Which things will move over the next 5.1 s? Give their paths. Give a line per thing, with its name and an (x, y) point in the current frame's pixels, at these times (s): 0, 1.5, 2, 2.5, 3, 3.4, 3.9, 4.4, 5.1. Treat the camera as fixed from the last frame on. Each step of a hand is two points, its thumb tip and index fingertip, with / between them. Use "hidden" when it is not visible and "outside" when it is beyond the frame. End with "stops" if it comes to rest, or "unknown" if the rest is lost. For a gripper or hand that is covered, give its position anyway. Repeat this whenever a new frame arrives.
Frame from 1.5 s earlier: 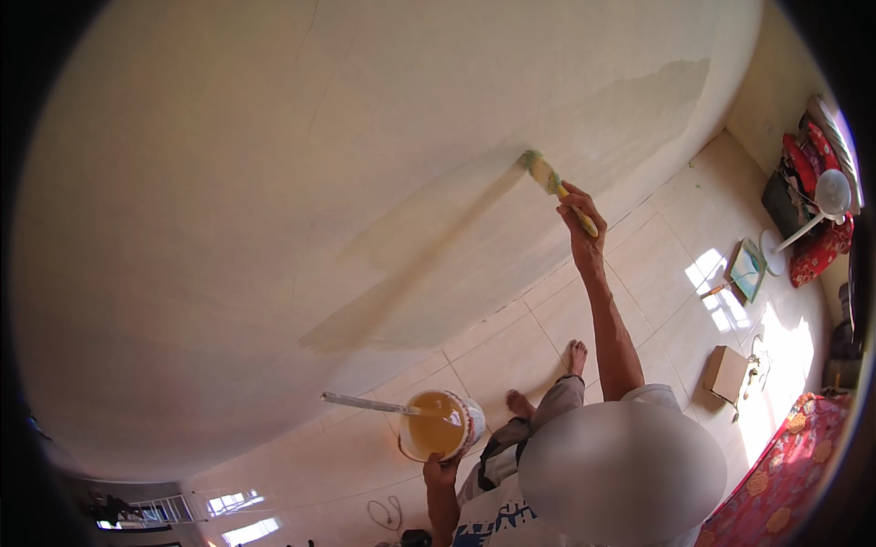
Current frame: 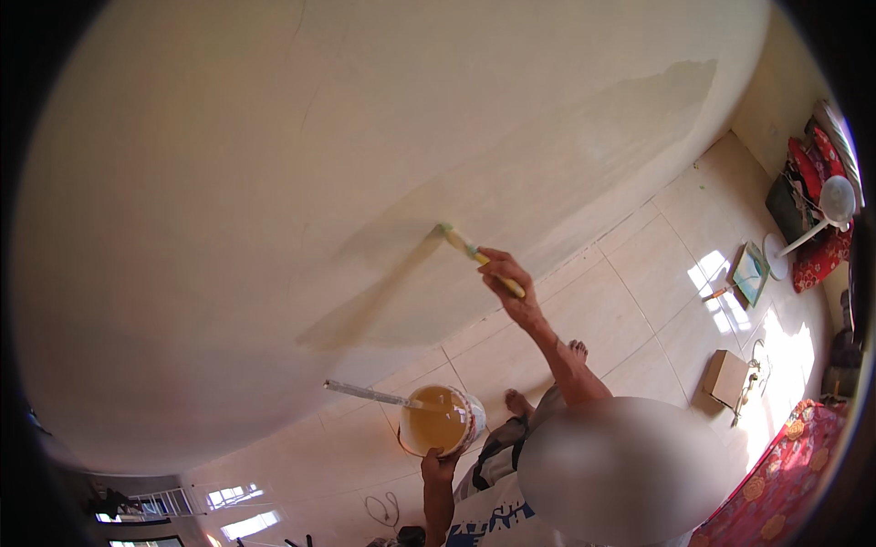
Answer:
yellow-handled paintbrush: (475, 254) (442, 234) (426, 243) (540, 176) (513, 192) (584, 156) (531, 196) (626, 180) (514, 379)
white paint bucket: (439, 421) (442, 416) (443, 418) (441, 417) (443, 418) (442, 418) (441, 418) (436, 418) (456, 406)
flat stirring stick: (376, 395) (386, 389) (387, 393) (384, 389) (383, 388) (383, 388) (382, 389) (376, 389) (411, 352)
left hand: (439, 448)/(439, 434) (446, 438)/(447, 429) (459, 441)/(451, 432) (443, 442)/(442, 426) (443, 445)/(441, 428) (451, 447)/(447, 432) (442, 444)/(443, 432) (442, 440)/(440, 428) (452, 429)/(447, 413)
right hand: (490, 276)/(487, 270) (444, 262)/(437, 256) (442, 264)/(435, 261) (543, 199)/(538, 191) (526, 213)/(521, 203) (583, 179)/(581, 168) (545, 215)/(542, 207) (643, 189)/(636, 177) (467, 385)/(472, 373)

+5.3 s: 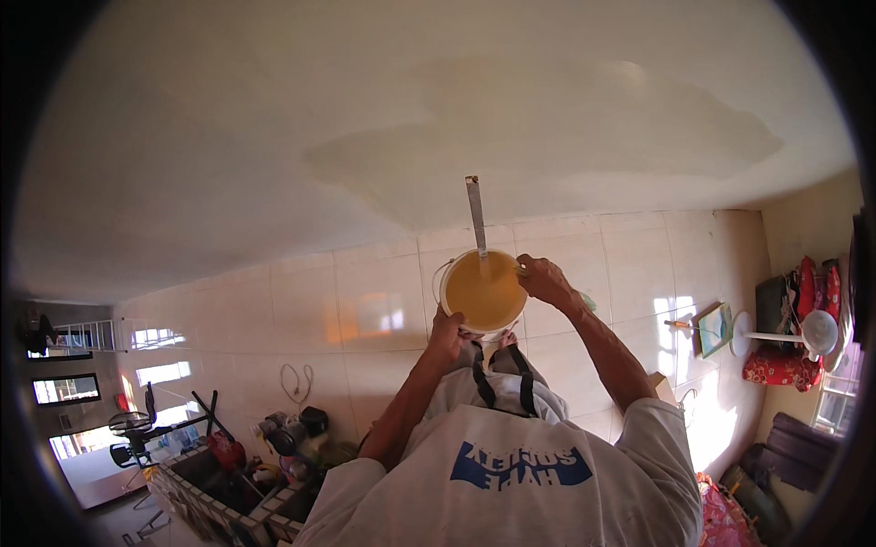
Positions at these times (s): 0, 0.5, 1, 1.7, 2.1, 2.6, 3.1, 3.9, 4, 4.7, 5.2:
yellow-handled paintbrush: (564, 289) (556, 293) (557, 280) (559, 260) (531, 248) (547, 243) (509, 267) (477, 271) (477, 271) (470, 263) (463, 254)
white paint bucket: (483, 291) (485, 296) (493, 300) (508, 309) (506, 311) (487, 303) (452, 289) stops
flat stirring stick: (478, 219) (483, 227) (488, 222) (445, 287) (436, 325) (415, 355) (392, 374) (381, 336) stops
left hand: (467, 313)/(461, 296) (464, 316)/(457, 304) (466, 341)/(464, 316) (506, 313)/(502, 308) (511, 316)/(508, 320) (479, 283)/(489, 296) (429, 257)/(450, 269) (430, 257)/(452, 265) (432, 256)/(453, 265) (431, 258)/(453, 265) (427, 249)/(456, 260)
right hand: (520, 273)/(522, 271) (520, 279)/(521, 272) (530, 278)/(529, 273) (522, 274)/(510, 265) (497, 278)/(492, 276) (532, 216)/(529, 224) (520, 255)/(516, 259) (476, 277)/(474, 267) (474, 279)/(472, 269) (474, 265)/(474, 260) (464, 265)/(469, 263)

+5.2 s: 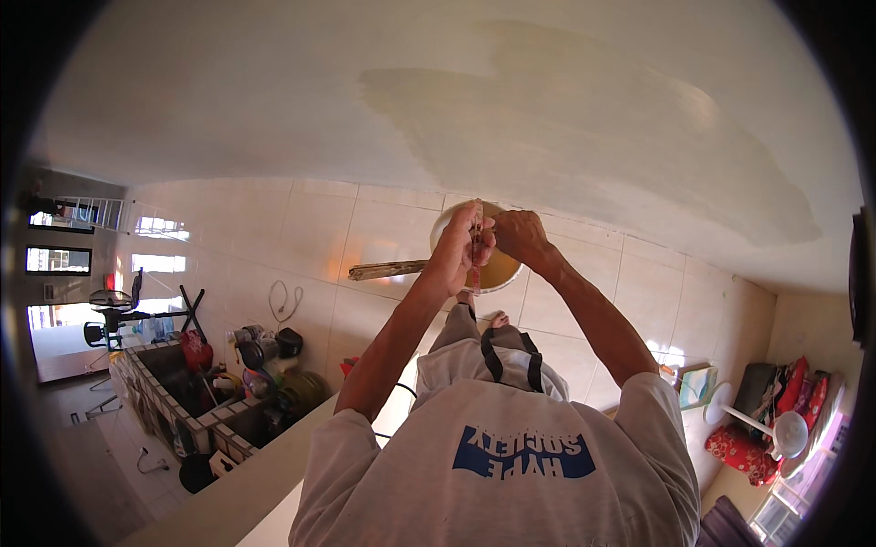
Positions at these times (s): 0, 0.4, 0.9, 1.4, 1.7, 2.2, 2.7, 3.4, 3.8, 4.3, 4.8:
yellow-handled paintbrush: (497, 222) (498, 235) (508, 234) (521, 230) (488, 212) (459, 197) (455, 149) (457, 75) (435, 78) (456, 80) (513, 90)
white paint bucket: (479, 248) (481, 251) (488, 248) (461, 223) (426, 195) (407, 166) (397, 167) (356, 188) (358, 196) stops
flat stirring stick: (390, 269) (395, 274) (398, 265) (368, 239) (345, 208) (323, 179) (308, 188) (280, 211) (275, 219) stops
left hand: (469, 202)/(492, 223) (468, 201)/(492, 224) (472, 202)/(494, 224) (440, 174)/(466, 197) (416, 147)/(440, 172) (390, 120)/(414, 142) (371, 127)/(389, 143) (339, 158)/(347, 173) (332, 168)/(338, 181) stops
right hand: (495, 232)/(500, 232) (503, 240)/(509, 239) (512, 231)/(522, 231) (568, 215)/(550, 225) (538, 212)/(510, 213) (483, 208)/(476, 203) (471, 166)/(468, 153) (452, 94)/(452, 85) (429, 98)/(429, 90) (438, 98)/(435, 88) (506, 104)/(507, 97)

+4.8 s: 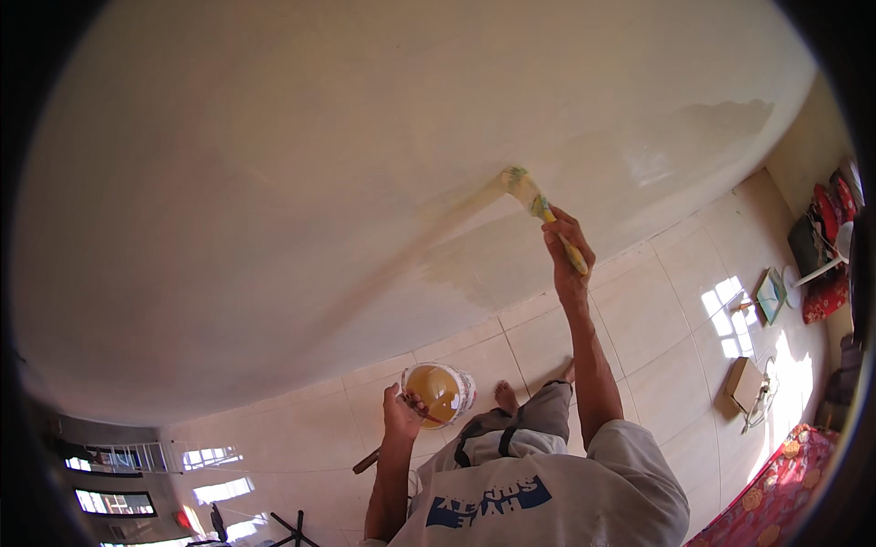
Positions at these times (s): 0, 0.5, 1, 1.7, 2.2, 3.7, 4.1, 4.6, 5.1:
yellow-handled paintbrush: (546, 215) (503, 236) (544, 230) (539, 241) (533, 235) (580, 228) (472, 268) (528, 247) (470, 271)
flat stirring stick: (368, 461) (373, 458) (373, 464) (371, 465) (371, 464) (374, 463) (378, 467) (379, 468) (388, 466)
right hand: (548, 233)/(546, 226) (496, 260)/(495, 254) (552, 248)/(549, 242) (542, 261)/(541, 255) (526, 257)/(523, 250) (577, 247)/(576, 240) (464, 291)/(464, 285) (534, 266)/(531, 261) (461, 296)/(460, 291)

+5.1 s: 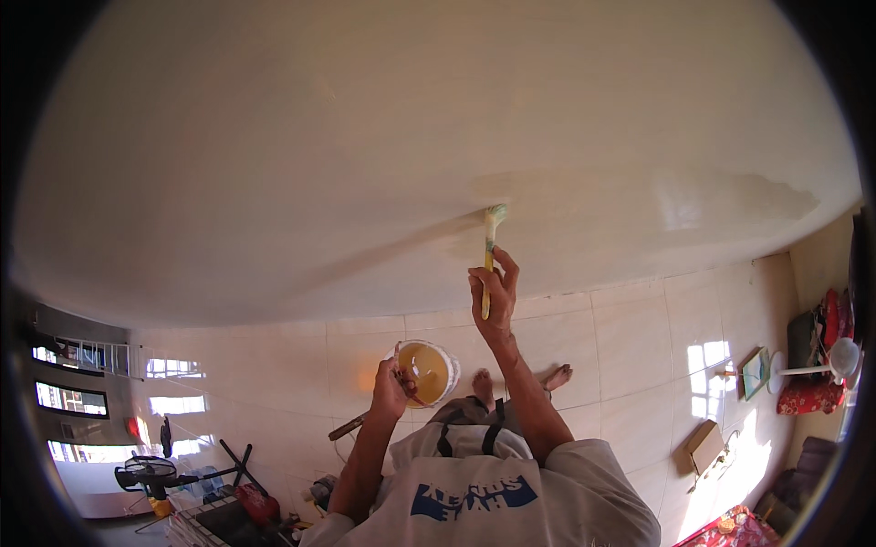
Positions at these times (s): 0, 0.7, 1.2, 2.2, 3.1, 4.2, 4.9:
yellow-handled paintbrush: (490, 253) (537, 256) (497, 247) (554, 241) (629, 229) (655, 237) (641, 235)
flat stirring stick: (349, 427) (351, 429) (352, 427) (355, 426) (329, 416) (323, 408) (323, 406)
right hand: (473, 276)/(474, 270) (523, 280)/(522, 275) (499, 273)/(499, 266) (554, 265)/(555, 259) (635, 248)/(632, 239) (646, 249)/(651, 242) (644, 250)/(641, 242)

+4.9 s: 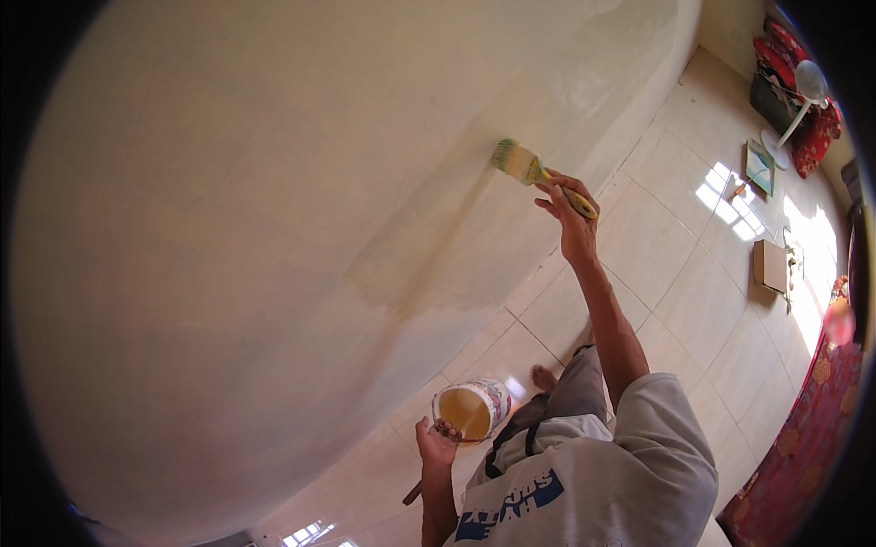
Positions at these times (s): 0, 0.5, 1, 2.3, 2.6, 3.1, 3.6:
yellow-handled paintbrush: (542, 176) (459, 256) (552, 176) (472, 267) (564, 162) (481, 253) (551, 192)
flat stirring stick: (413, 492) (414, 492) (414, 492) (416, 492) (418, 494) (429, 485) (431, 480)
left hand: (422, 416)/(439, 422) (423, 417)/(440, 422) (426, 417)/(443, 422) (427, 420)/(444, 424) (429, 420)/(445, 424) (439, 416)/(453, 418) (441, 410)/(456, 413)
right hand: (555, 187)/(548, 181) (476, 283)/(469, 277) (555, 200)/(553, 192) (486, 291)/(481, 285) (577, 174)/(572, 166) (487, 279)/(482, 276) (561, 211)/(556, 202)

